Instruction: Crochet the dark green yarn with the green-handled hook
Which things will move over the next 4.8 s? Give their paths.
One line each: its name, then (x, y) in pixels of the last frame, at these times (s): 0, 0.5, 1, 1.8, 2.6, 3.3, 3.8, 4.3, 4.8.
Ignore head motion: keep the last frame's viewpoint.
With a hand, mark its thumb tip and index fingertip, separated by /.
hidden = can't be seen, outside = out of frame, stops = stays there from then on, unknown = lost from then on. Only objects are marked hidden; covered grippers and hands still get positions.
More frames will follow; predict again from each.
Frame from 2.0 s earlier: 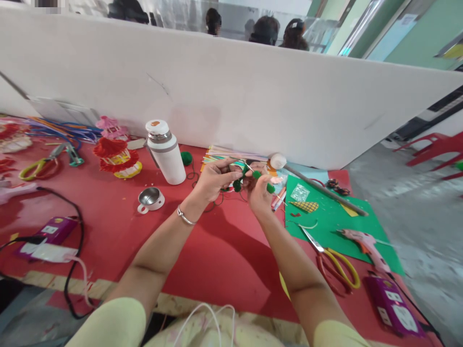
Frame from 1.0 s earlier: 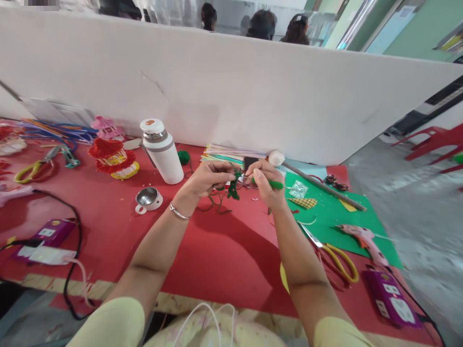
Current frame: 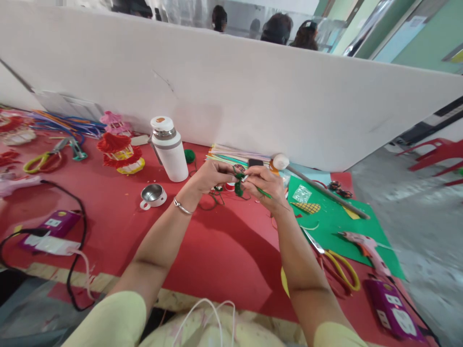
green-handled crochet hook: (262, 191) (269, 182) (269, 181) (268, 180) (264, 187) (267, 184) (269, 186) (269, 188) (270, 191)
dark green crocheted yarn piece: (239, 183) (236, 196) (238, 190) (239, 183) (244, 175) (238, 187) (232, 190) (234, 191) (224, 190)
left hand: (239, 182)/(239, 178) (237, 185)/(237, 187) (239, 174)/(248, 167) (247, 177)/(247, 159) (251, 170)/(248, 160) (244, 171)/(246, 155) (241, 175)/(245, 162) (243, 177)/(246, 162) (236, 180)/(245, 168)
right hand: (244, 186)/(241, 185) (257, 172)/(252, 183) (258, 172)/(251, 176) (259, 169)/(247, 174) (259, 181)/(247, 179) (265, 179)/(244, 180) (260, 191)/(248, 182) (255, 194)/(249, 181) (254, 196)/(248, 187)

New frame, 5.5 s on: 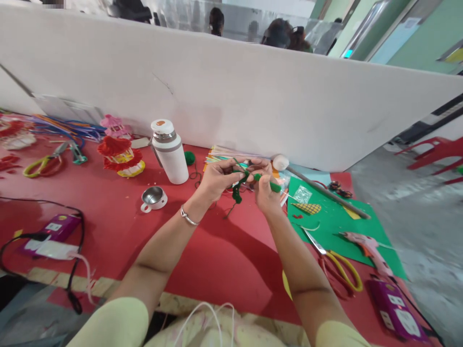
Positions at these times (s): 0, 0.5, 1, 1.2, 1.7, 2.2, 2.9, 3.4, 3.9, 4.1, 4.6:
green-handled crochet hook: (268, 183) (267, 190) (271, 188) (269, 191) (274, 191) (269, 183) (262, 158) (263, 155) (263, 158) stops
dark green crocheted yarn piece: (238, 187) (246, 182) (231, 191) (226, 192) (225, 196) (239, 192) (247, 174) (249, 177) stops
left hand: (248, 176)/(246, 161) (252, 172)/(247, 160) (240, 176)/(246, 166) (235, 177)/(245, 168) (237, 185)/(246, 178) (248, 181)/(248, 181) (249, 167)/(239, 173) (250, 166)/(238, 174) (251, 170)/(241, 176) stops
right hand: (264, 174)/(246, 181) (267, 186)/(249, 182) (263, 193)/(251, 183) (254, 192)/(249, 186) (265, 194)/(251, 194) (260, 176)/(249, 188) (249, 181)/(251, 180) (259, 173)/(254, 179) (259, 175)/(252, 180) (260, 176)/(253, 178) (255, 177)/(251, 180)

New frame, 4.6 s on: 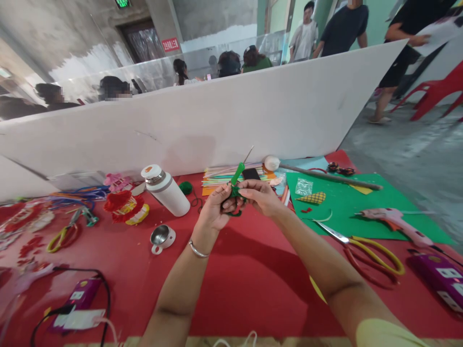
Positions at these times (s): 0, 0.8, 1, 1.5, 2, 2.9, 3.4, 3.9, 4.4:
green-handled crochet hook: (238, 173) (246, 176) (248, 176) (256, 192) (254, 197) (257, 191) (262, 195) (248, 206) (257, 202)
dark green crocheted yarn piece: (234, 195) (235, 197) (236, 197) (234, 197) (232, 188) (232, 212) (228, 211) (225, 199) (232, 213)
left hand: (234, 186)/(230, 193) (235, 187)/(233, 194) (236, 187)/(232, 195) (234, 188)/(232, 194) (232, 188)/(228, 180) (236, 205)/(238, 200) (235, 202)/(237, 198) (225, 193)/(222, 191) (230, 211)/(235, 209)
right hand: (238, 191)/(238, 194) (238, 190)/(241, 195) (238, 190)/(239, 195) (239, 189)/(245, 200) (241, 189)/(238, 197) (248, 191)/(244, 198) (245, 196)/(243, 206) (235, 203)/(226, 193) (241, 204)/(239, 211)

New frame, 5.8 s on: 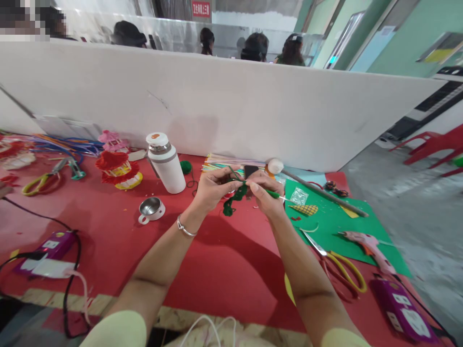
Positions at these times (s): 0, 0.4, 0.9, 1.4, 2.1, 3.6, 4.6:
green-handled crochet hook: (266, 192) (259, 198) (255, 196) (250, 197) (261, 187) (260, 198) (265, 198)
dark green crocheted yarn piece: (234, 198) (234, 197) (235, 185) (237, 182) (235, 181) (222, 193) (218, 198)
left hand: (243, 185)/(240, 168) (244, 183)/(241, 171) (239, 181)/(236, 168) (240, 178)/(236, 170) (234, 178)/(234, 170) (229, 185)/(234, 176) (223, 190)/(234, 185)
right hand: (251, 185)/(246, 184) (242, 196)/(239, 183) (241, 188)/(234, 182) (242, 188)/(238, 188) (255, 182)/(242, 184) (248, 197)/(238, 191) (247, 198)/(238, 199)

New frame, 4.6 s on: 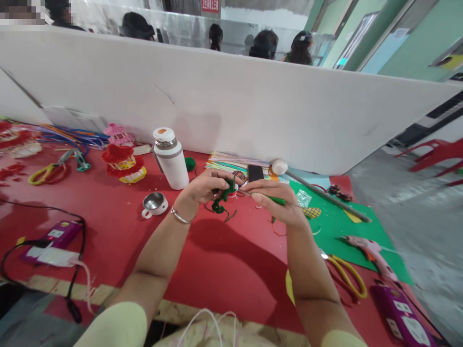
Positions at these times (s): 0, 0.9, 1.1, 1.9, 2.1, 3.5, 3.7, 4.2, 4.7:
green-handled crochet hook: (272, 199) (269, 187) (266, 186) (265, 190) (265, 190) (269, 184) (269, 184) (269, 186) (254, 197)
dark green crocheted yarn piece: (223, 196) (241, 182) (236, 186) (232, 192) (230, 192) (241, 174) (241, 178) (240, 189) (237, 177)
left hand: (229, 188)/(239, 184) (247, 180)/(244, 171) (245, 179)/(244, 172) (240, 180)/(241, 175) (236, 180)/(237, 175) (242, 175)/(246, 174) (241, 176)/(240, 171) (240, 180)/(238, 178) (241, 175)/(238, 172)
right hand: (253, 197)/(244, 197) (259, 180)/(248, 182) (257, 178)/(245, 180) (257, 190)/(246, 180) (253, 192)/(246, 180) (263, 175)/(250, 177) (262, 176)/(249, 180) (258, 180)/(249, 185) (244, 189)/(239, 181)

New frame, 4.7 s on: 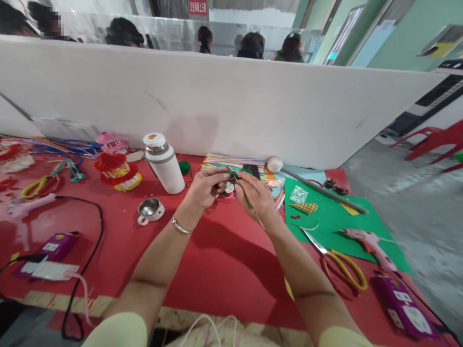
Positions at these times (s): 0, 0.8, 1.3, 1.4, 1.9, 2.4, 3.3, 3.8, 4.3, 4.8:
green-handled crochet hook: (247, 198) (259, 189) (262, 183) (263, 183) (252, 191) (255, 189) (254, 191) (261, 198) (263, 197) (252, 183)
dark green crocheted yarn piece: (229, 178) (231, 206) (231, 189) (230, 186) (231, 183) (232, 188) (219, 192) (214, 200) (217, 202) (226, 193)
left hand: (232, 176)/(230, 173) (235, 188)/(236, 189) (237, 176)/(239, 166) (238, 178)/(236, 168) (235, 176)/(234, 171) (236, 176)/(234, 170) (225, 180)/(224, 179) (221, 193)/(227, 191) (225, 197)/(232, 193) (231, 184)/(233, 180)
right hand: (237, 190)/(231, 182) (255, 179)/(244, 191) (260, 173)/(248, 183) (258, 174)/(245, 184) (246, 182)/(236, 184) (249, 183)/(234, 186) (244, 196)/(235, 184) (247, 201)/(238, 198) (250, 200)/(240, 202) (251, 175)/(237, 173)

